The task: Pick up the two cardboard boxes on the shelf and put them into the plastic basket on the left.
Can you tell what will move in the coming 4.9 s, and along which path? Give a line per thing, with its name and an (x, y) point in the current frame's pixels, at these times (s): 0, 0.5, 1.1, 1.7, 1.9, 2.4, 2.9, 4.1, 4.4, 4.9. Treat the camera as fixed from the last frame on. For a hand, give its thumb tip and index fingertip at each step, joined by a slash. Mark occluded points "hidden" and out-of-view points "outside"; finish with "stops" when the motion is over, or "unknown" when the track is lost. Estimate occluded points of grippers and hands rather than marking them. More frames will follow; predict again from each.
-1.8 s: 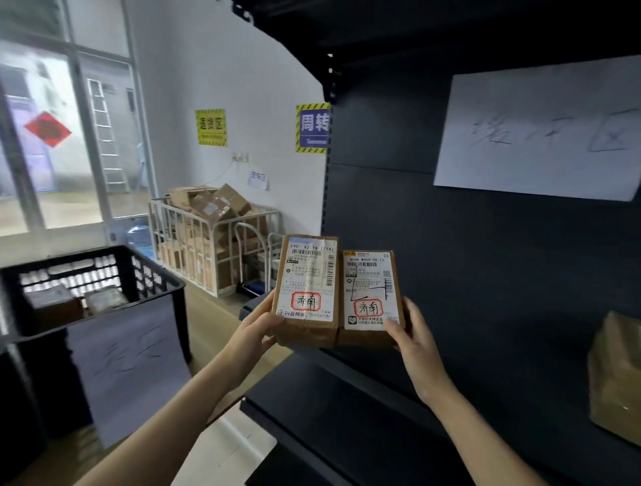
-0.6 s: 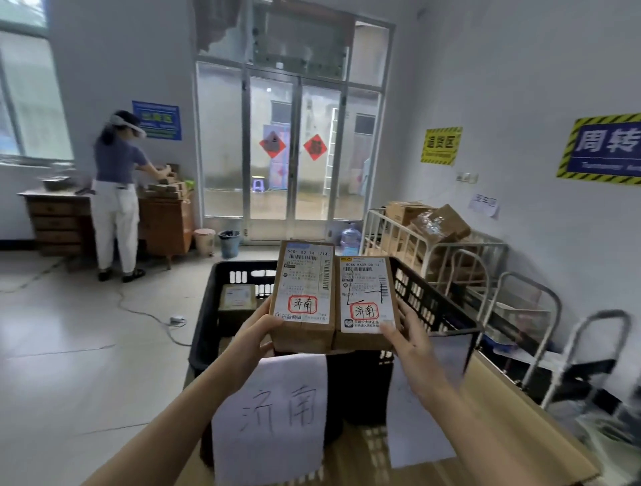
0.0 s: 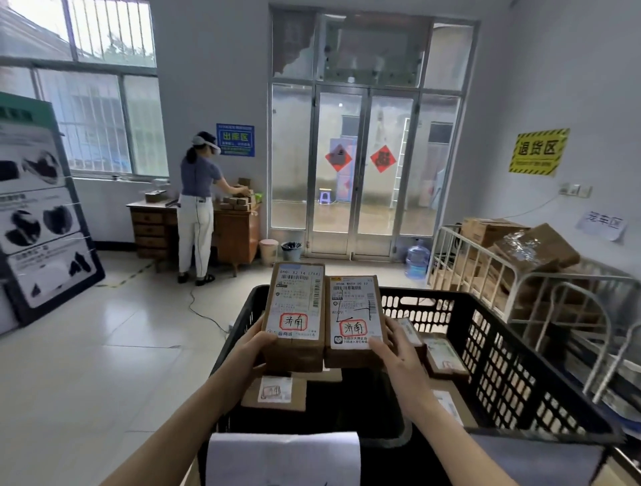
medium cardboard box with white label: (295, 314) (304, 307) (284, 298) (275, 315) (274, 316) (276, 312) (280, 312) (293, 350) (295, 359) (287, 356)
small cardboard box with scribbled label: (354, 319) (350, 312) (323, 309) (313, 332) stops
left hand: (285, 341)/(290, 316) (297, 322)/(294, 307) (278, 306)/(276, 298) (267, 321)/(270, 318) (266, 321)/(269, 318) (275, 316)/(271, 318) (272, 316)/(273, 316) (270, 342)/(273, 347) (262, 349)/(259, 349) (274, 356)/(268, 336)
right hand: (366, 338)/(374, 313) (361, 320)/(366, 304) (333, 310)/(341, 303) (319, 333)/(324, 333) (320, 336)/(326, 333) (312, 342)/(316, 314) (312, 341)/(316, 314) (317, 335)/(320, 332) (318, 356)/(320, 355) (301, 361)/(309, 334)

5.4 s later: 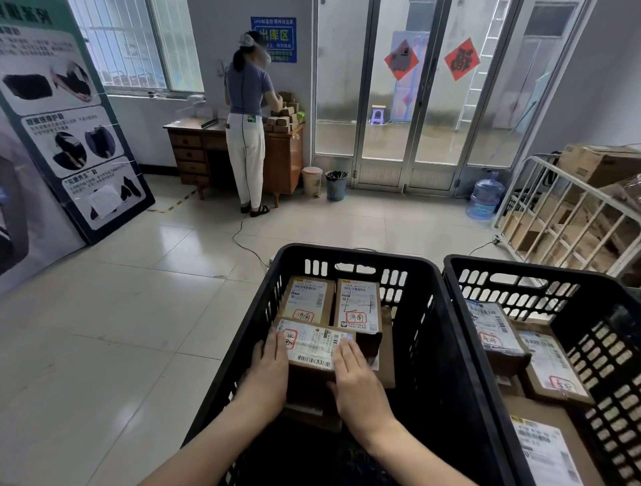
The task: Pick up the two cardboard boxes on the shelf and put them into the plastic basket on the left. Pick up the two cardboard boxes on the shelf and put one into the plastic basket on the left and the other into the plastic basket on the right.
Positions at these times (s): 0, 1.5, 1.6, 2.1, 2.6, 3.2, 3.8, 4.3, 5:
left hand: (279, 374)/(278, 320) (403, 459)/(405, 397) (415, 481)/(421, 412) outside unknown
right hand: (329, 422)/(334, 370) outside/(492, 434) outside/(529, 473) outside unknown

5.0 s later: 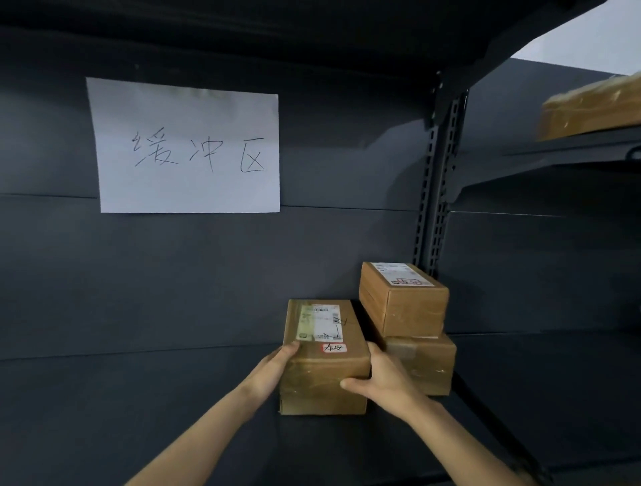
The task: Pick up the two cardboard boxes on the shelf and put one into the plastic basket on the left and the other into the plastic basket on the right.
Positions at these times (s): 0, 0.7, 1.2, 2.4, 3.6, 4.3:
large cardboard box with yellowish tape: (324, 354) (294, 332) (275, 336) (258, 332) stops
small cardboard box with red-marked label: (403, 299) (403, 299) (403, 299) (403, 299) (397, 309) (348, 359)
left hand: (299, 340)/(304, 353) (272, 396)/(262, 339) (254, 400)/(224, 349) (403, 335)/(371, 304) (413, 365)/(391, 301) (343, 419)/(330, 357)
right hand: (338, 380)/(348, 347) (313, 406)/(325, 341) (305, 407)/(312, 345) (446, 333)/(454, 306) (412, 361)/(434, 310) (367, 421)/(386, 367)

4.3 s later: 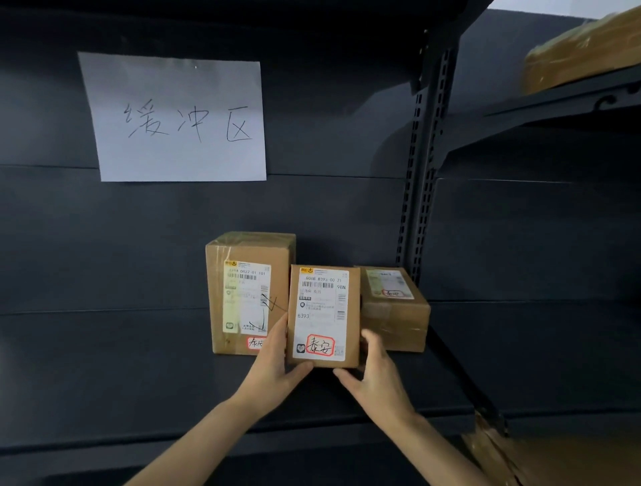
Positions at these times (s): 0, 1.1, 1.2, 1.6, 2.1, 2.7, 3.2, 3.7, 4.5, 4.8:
large cardboard box with yellowish tape: (250, 294) (250, 294) (244, 292) (245, 292) (233, 287) (146, 294) outside hidden hidden hidden
small cardboard box with red-marked label: (324, 316) (315, 306) (315, 304) (312, 301) (303, 298) (246, 299) (116, 340) outside hidden hidden
left hand: (313, 365)/(301, 311) (224, 337)/(187, 301) (229, 341)/(195, 300) (230, 341)/(221, 303) (207, 316)/(199, 295) (109, 341)/(103, 313) outside unknown
right hand: (335, 368)/(357, 323) (318, 341)/(338, 307) (317, 336)/(337, 304) (312, 334)/(330, 304) (316, 316)/(324, 293) (263, 321)/(265, 295) (137, 369)/(142, 328) outside unknown

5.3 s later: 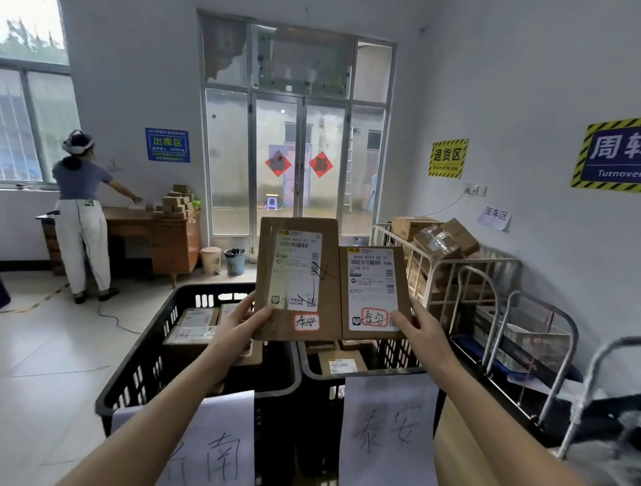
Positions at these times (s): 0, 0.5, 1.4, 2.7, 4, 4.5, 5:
large cardboard box with yellowish tape: (298, 279) (307, 262) (329, 263) (324, 264) (333, 266) (350, 291) (353, 325)
small cardboard box with red-marked label: (375, 292) (366, 272) (372, 270) (351, 305) (359, 296) (358, 293) (357, 289)
left hand: (277, 304)/(269, 286) (289, 280)/(284, 268) (322, 278)/(308, 270) (318, 271)/(304, 269) (323, 273)/(315, 271) (337, 297)/(334, 290) (343, 337)/(335, 332)
right hand: (391, 311)/(391, 292) (377, 282)/(385, 271) (382, 277)/(386, 270) (358, 304)/(368, 303) (357, 306)/(362, 285) (372, 290)/(364, 290) (376, 326)/(369, 322)

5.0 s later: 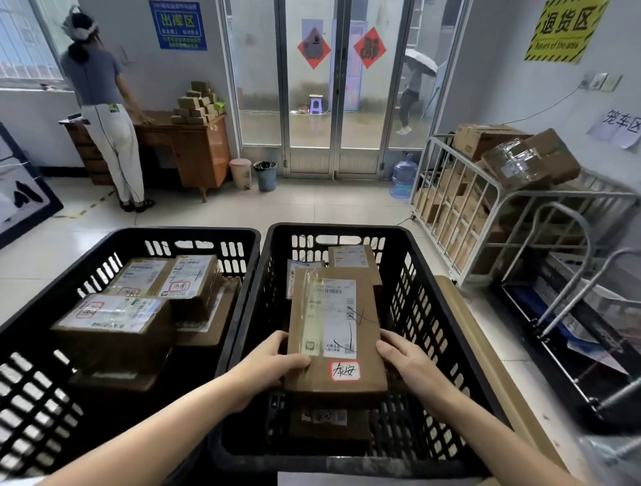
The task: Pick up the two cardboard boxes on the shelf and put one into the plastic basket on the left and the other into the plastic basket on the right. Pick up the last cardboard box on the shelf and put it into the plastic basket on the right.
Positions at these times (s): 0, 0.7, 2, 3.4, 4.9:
large cardboard box with yellowish tape: (335, 333) (332, 356) (335, 358) (339, 351) (269, 423)
left hand: (312, 356)/(304, 338) (311, 385)/(308, 366) (317, 361)/(317, 344) (317, 409)/(328, 331) outside
right hand: (376, 341)/(366, 328) (364, 357)/(358, 351) (353, 345)/(348, 364) (354, 413)/(346, 344) unknown

